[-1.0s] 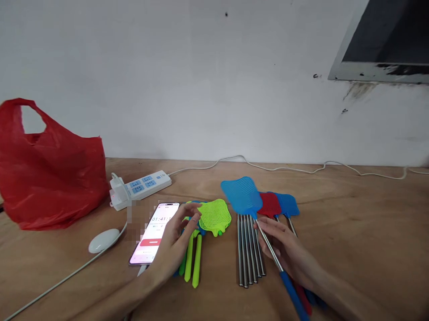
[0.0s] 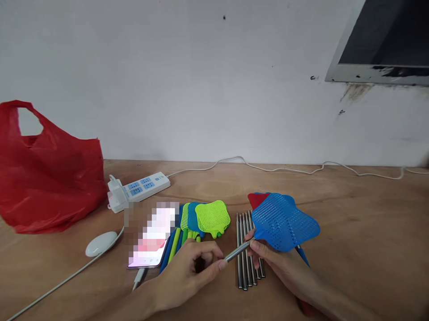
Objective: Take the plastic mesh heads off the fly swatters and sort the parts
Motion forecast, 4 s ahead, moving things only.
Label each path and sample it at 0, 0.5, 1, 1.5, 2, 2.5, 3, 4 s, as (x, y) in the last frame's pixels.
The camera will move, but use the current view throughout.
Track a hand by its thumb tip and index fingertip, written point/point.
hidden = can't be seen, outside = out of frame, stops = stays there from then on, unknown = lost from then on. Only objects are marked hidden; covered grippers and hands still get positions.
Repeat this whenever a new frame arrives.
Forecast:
blue fly swatter: (245, 245) (249, 237) (254, 238) (256, 232) (257, 227) (250, 229) (249, 233) (260, 237)
left hand: (227, 262)/(217, 276) (227, 259)/(213, 276) (227, 262)/(219, 277) (225, 260)/(213, 277) (219, 252)/(211, 267) (218, 252)/(218, 261) (223, 256)/(221, 271) (230, 283)/(215, 292)
right hand: (251, 241)/(246, 239) (264, 223)/(262, 224) (252, 236)/(248, 238) (265, 219)/(262, 222) (295, 202)/(280, 210) (263, 219)/(243, 222) (257, 227)/(246, 224) (261, 225)/(259, 226)

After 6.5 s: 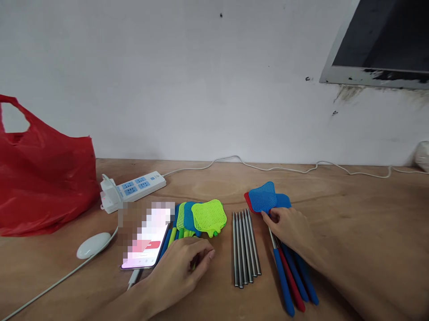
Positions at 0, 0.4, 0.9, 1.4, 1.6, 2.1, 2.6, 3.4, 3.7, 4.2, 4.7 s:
lime green handle grip: (193, 263) (193, 263) (197, 266) (200, 270) (204, 265) (207, 265) (205, 264) (203, 261) (204, 260) (206, 261) (217, 256)
telescopic metal rod: (255, 243) (255, 243) (255, 244) (259, 246) (260, 246) (263, 246) (264, 245) (262, 221) (259, 224) (252, 232) (256, 226)
left hand: (213, 251)/(210, 266) (200, 234)/(196, 239) (204, 248)/(192, 263) (203, 261)/(191, 274) (206, 264)/(197, 273) (201, 272)/(200, 273) (199, 273)/(196, 275) (205, 265)/(208, 265) (205, 267)/(207, 269) (211, 265)/(207, 273) (215, 265)/(215, 265)
right hand: (264, 213)/(277, 228) (259, 217)/(267, 226) (253, 231)/(260, 237) (257, 236)/(261, 240) (258, 236)/(263, 242) (261, 237)/(265, 242) (260, 237)/(266, 243) (266, 210)/(257, 221) (262, 217)/(255, 222) (252, 232)/(246, 233) (260, 216)/(255, 225)

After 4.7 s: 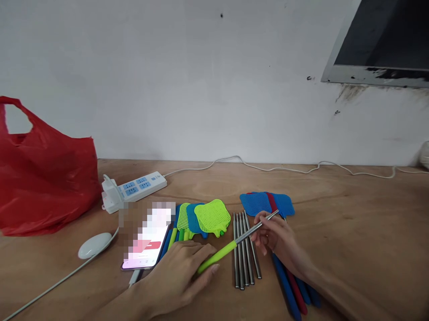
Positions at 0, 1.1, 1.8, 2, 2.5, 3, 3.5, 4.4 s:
lime green handle grip: (217, 257) (267, 270) (294, 286) (302, 286) (326, 303) (320, 299) (319, 298) (317, 297)
telescopic metal rod: (256, 227) (269, 219) (271, 225) (272, 225) (264, 263) (259, 264) (257, 266) (257, 262)
lime green mesh head: (212, 217) (211, 230) (211, 232) (212, 234) (211, 228) (213, 230) (212, 231) (210, 227)
left hand: (216, 266)/(216, 266) (213, 252)/(216, 227) (213, 251)/(208, 226) (215, 254)/(209, 223) (214, 246)/(206, 219) (217, 251)/(206, 219) (215, 247)/(206, 219) (210, 242)/(203, 216)
right hand: (261, 217)/(256, 226) (267, 204)/(265, 219) (265, 207)/(269, 228) (264, 207)/(270, 230) (248, 250)/(253, 281) (245, 258)/(236, 281) (245, 260)/(237, 284) (243, 253)/(238, 273)

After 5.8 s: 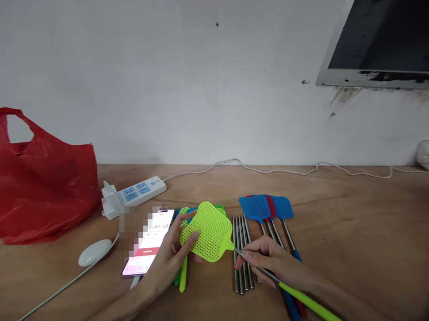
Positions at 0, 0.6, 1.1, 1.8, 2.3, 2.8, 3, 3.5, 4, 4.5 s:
lime green handle grip: (310, 303) (300, 288) (284, 288) (278, 289) (221, 266) (203, 265) (200, 269) (201, 273) (197, 265) (199, 266)
telescopic metal rod: (257, 267) (268, 231) (266, 232) (265, 234) (249, 231) (237, 242) (233, 248) (240, 245) (243, 236) (233, 245)
lime green mesh head: (206, 232) (244, 191) (253, 190) (254, 192) (277, 200) (284, 216) (283, 223) (294, 209) (299, 206) (283, 221)
left hand: (200, 230)/(198, 210) (201, 237)/(202, 244) (195, 237)/(193, 239) (193, 238)/(186, 241) (208, 252)/(206, 264) (220, 263)/(214, 277) (219, 264)/(215, 276) (218, 266)/(206, 286) (213, 262)/(214, 268) (214, 264)/(212, 274)
right hand: (241, 252)/(236, 276) (259, 214)/(253, 227) (261, 213)/(256, 224) (261, 214)/(254, 222) (260, 217)/(255, 219) (255, 230)/(248, 229) (249, 237)/(248, 235) (261, 227)/(259, 230) (283, 208)/(271, 214) (260, 228)/(243, 234)

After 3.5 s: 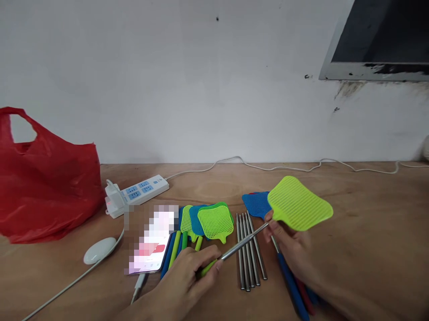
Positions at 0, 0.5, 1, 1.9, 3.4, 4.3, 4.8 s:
lime green handle grip: (205, 269) (201, 261) (203, 262) (283, 290) (287, 290) stops
telescopic metal rod: (245, 241) (247, 232) (237, 241) (273, 239) (269, 242) stops
lime green mesh head: (299, 204) (303, 202) (288, 217) (261, 186) (255, 205) stops
lime green handle grip: hidden hidden hidden (190, 267) (206, 261) stops
telescopic metal rod: (257, 247) (257, 247) (257, 247) (257, 247) (257, 247) (263, 253) (278, 209)
left hand: (223, 263)/(210, 282) (217, 258)/(218, 265) (218, 260)/(216, 270) (199, 236)/(197, 239) (212, 256)/(204, 265) (214, 257)/(210, 263) (213, 256)/(211, 260)
right hand: (265, 223)/(263, 226) (287, 204)/(275, 209) (264, 224)/(247, 230) (263, 213)/(266, 220) (256, 236)/(261, 241) (260, 243)/(265, 247) (279, 204)/(274, 209)

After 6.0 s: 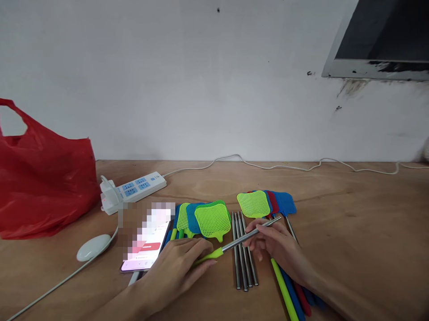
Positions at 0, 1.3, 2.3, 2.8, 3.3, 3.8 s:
lime green handle grip: (206, 258) (219, 244) (285, 284) (285, 285) (312, 284) (319, 299)
telescopic metal rod: (251, 233) (261, 227) (270, 221) (270, 222) (268, 226) (257, 262)
lime green mesh head: (212, 219) (212, 219) (213, 245) (215, 247) (212, 234) (207, 227)
left hand: (214, 259)/(212, 259) (209, 253)/(214, 248) (209, 265)/(218, 231) (206, 273)/(218, 232) (212, 258)/(209, 221) (210, 245)/(205, 218)
right hand: (256, 225)/(249, 233) (256, 229)/(251, 226) (266, 211)/(267, 229) (265, 212)/(267, 230) (260, 212)/(262, 235) (244, 253)/(239, 270)

